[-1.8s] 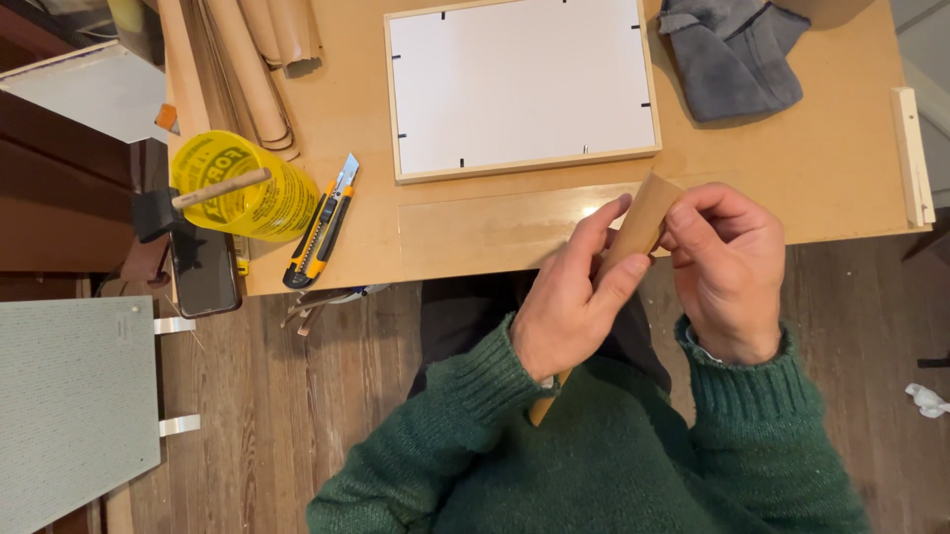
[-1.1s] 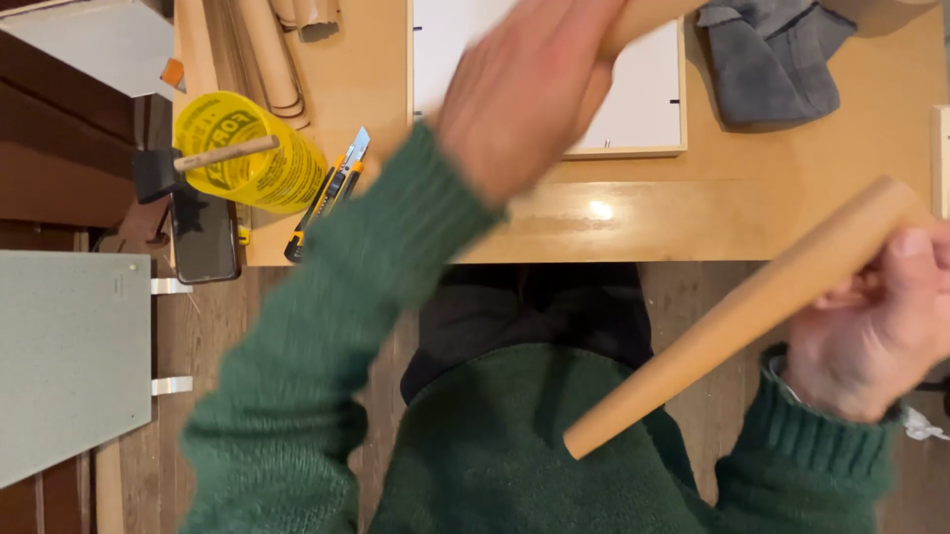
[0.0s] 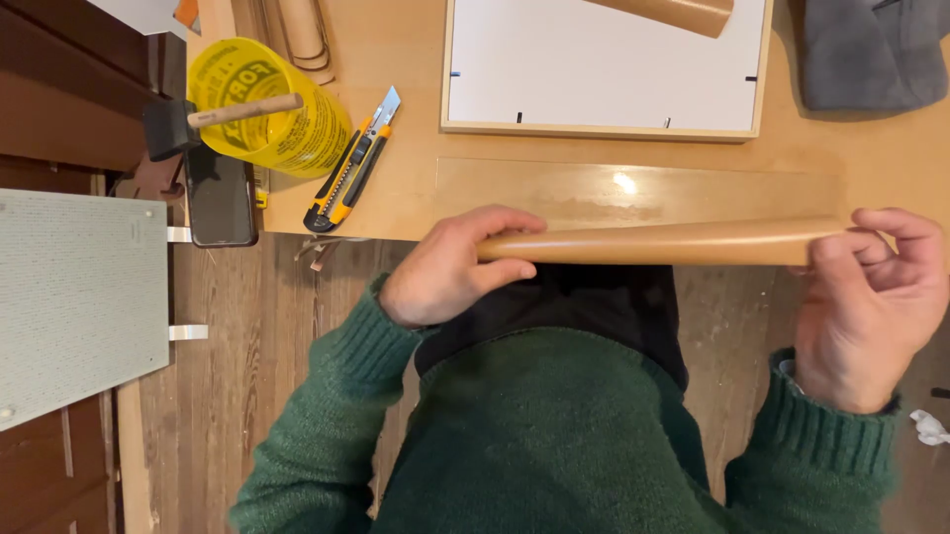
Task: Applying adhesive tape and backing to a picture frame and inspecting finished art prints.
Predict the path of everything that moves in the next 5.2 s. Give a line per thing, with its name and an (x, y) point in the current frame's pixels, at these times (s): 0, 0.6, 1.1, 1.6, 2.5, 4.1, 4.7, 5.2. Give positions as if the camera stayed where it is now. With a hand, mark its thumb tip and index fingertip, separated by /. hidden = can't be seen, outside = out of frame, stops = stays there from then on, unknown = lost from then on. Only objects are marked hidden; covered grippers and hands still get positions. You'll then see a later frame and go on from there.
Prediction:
brown paper tape strip: (661, 245) (637, 213) (623, 205) (619, 195) (552, 200) (591, 203) (601, 208) (626, 209)
foam brush with wooden handle: (221, 116) (221, 116) (221, 116) (221, 116) (221, 116) hidden (802, 236) (583, 198)
left hand: (527, 273)/(537, 228) (510, 201)/(507, 172) (516, 204)/(517, 199) (496, 218)/(509, 193) (489, 234)/(489, 216) (479, 243)/(485, 220) stops
right hand: (838, 242)/(869, 234) (767, 237)/(796, 226) (691, 231)/(700, 214) (614, 263)/(646, 202) (464, 151)/(454, 110) unknown

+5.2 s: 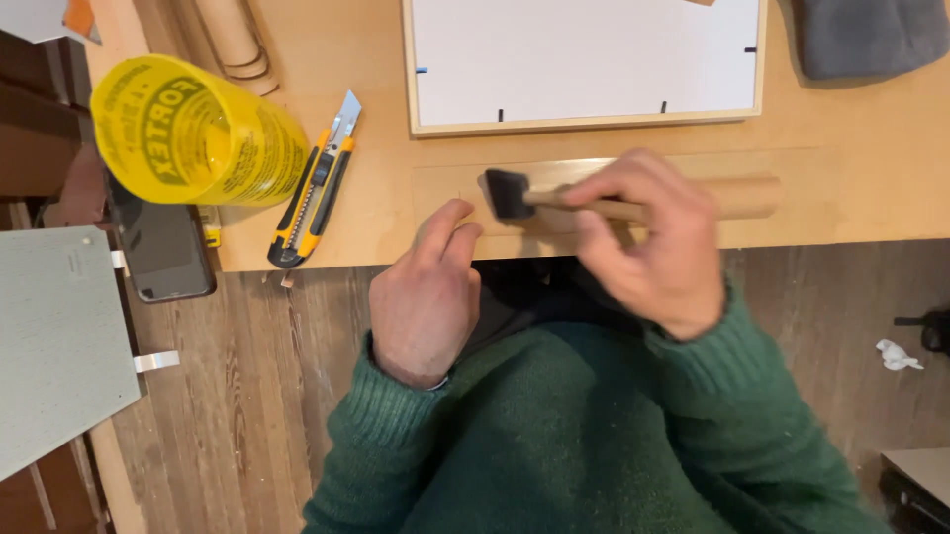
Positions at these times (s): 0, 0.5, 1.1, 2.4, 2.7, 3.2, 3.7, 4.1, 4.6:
foam brush with wooden handle: (576, 202) (688, 204) (816, 207) (846, 225) (724, 228) (807, 167) (881, 112) (628, 191) (431, 211)
yellow and black utility knife: (315, 182) (315, 182) (315, 182) (315, 182) (315, 182) (360, 179) (492, 265) (620, 271) (633, 265)
left hand: (463, 267)/(473, 231) (460, 272)/(474, 232) (459, 279)/(474, 238) (468, 270)/(477, 250) (426, 237)/(423, 207) (385, 221)/(374, 166) (491, 302)/(478, 246) (615, 301)/(602, 292) (625, 314)/(606, 296)

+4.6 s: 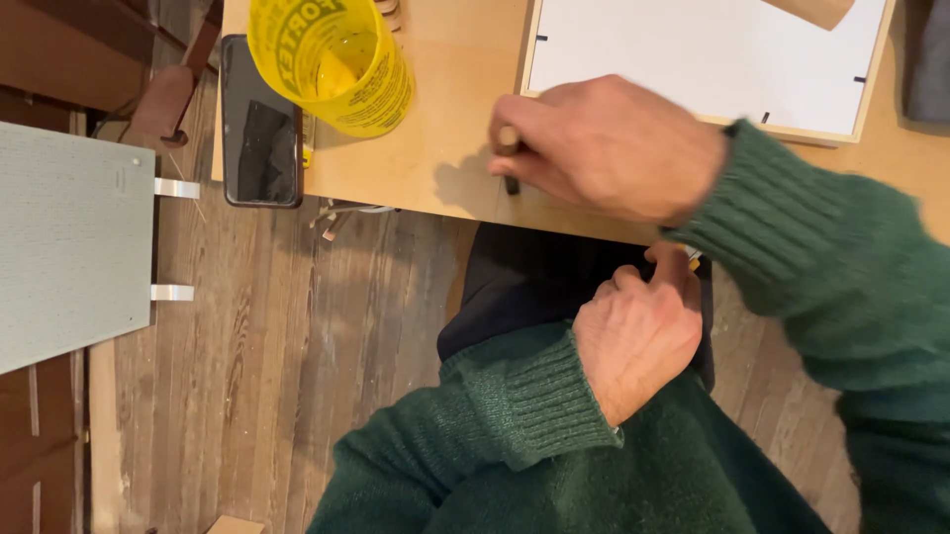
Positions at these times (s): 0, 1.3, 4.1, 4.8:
foam brush with wooden handle: (509, 159) (595, 179) hidden (318, 83)
yellow and black utility knife: (689, 263) (436, 157) (430, 216) (430, 216)
left hand: (668, 310)/(652, 289) (444, 193)/(422, 143) (558, 296)/(549, 254) (563, 301)/(564, 254)
right hand: (509, 168)/(528, 144) (590, 189)/(622, 178) unknown

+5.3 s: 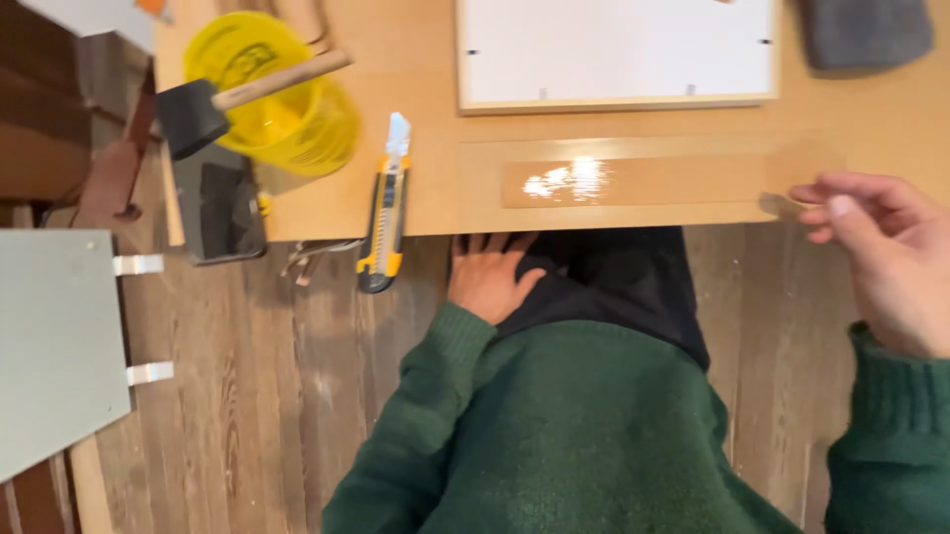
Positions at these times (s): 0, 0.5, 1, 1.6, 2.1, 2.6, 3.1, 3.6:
brown paper tape strip: (647, 181) (647, 181) (633, 217) (644, 211) (658, 192) (664, 153) (670, 61) (644, 73)
left hand: (540, 275)/(533, 230) (539, 264)/(517, 233) (542, 266)/(517, 246) (547, 277)/(512, 254) (554, 277)/(538, 240) (619, 233)/(584, 172) (487, 107)/(437, 52) (484, 62)/(458, 17)
right hand: (830, 198)/(821, 180) outside/(894, 183) (918, 202)/(863, 202) (878, 203)/(852, 187) (846, 170)/(841, 149) (836, 117)/(833, 79) unknown

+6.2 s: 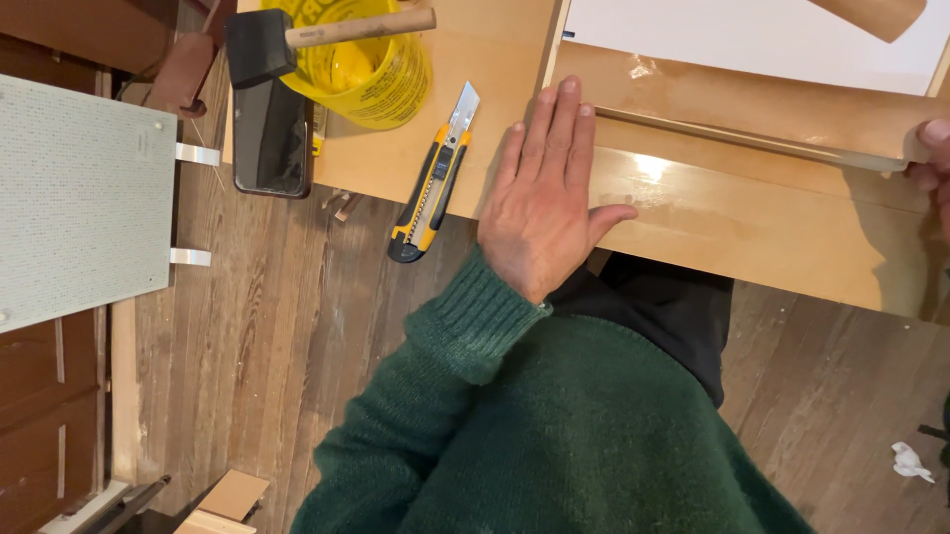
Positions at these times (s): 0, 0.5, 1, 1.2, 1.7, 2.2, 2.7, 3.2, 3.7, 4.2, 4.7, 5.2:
brown paper tape strip: (738, 105) (749, 101) (745, 100) (741, 94) (735, 101) (731, 102) (731, 98) (711, 105) (700, 103) stops
left hand: (638, 211)/(578, 100) (631, 211)/(585, 102) (577, 78)/(551, 127) (571, 75)/(557, 127) (549, 76)/(551, 127) (554, 77)/(547, 130) (549, 75)/(547, 127) (673, 219)/(632, 104) (650, 223)/(624, 116) (738, 258)/(732, 138) (715, 250)/(719, 137) (683, 228)/(673, 120)

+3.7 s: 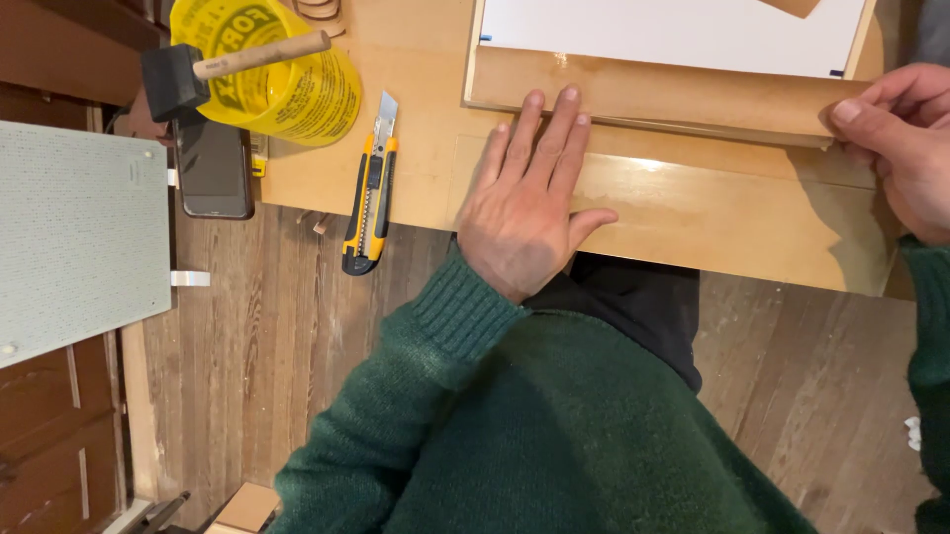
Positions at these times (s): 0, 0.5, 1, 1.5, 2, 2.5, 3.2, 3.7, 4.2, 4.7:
brown paper tape strip: (661, 95) (663, 97) (663, 91) (663, 95) (647, 94) (634, 100) (627, 101) (621, 107) (637, 115) (650, 111)
left hand: (615, 219)/(576, 116) (707, 246)/(688, 128) (683, 240)/(672, 128) (649, 221)/(627, 115) (774, 269)/(781, 149) (765, 270)/(772, 156) (728, 264)/(724, 149) (414, 141)/(398, 109) (476, 100)/(467, 103) (474, 97)/(463, 100)
right hand: (846, 106)/(861, 104) (852, 115)/(858, 114) (849, 114)/(851, 113) (849, 119)/(855, 125) (830, 117)/(837, 125) (815, 127)/(824, 121) (812, 138)/(842, 116) (768, 149)/(791, 136) (668, 151)/(684, 139) (498, 112)/(513, 95)

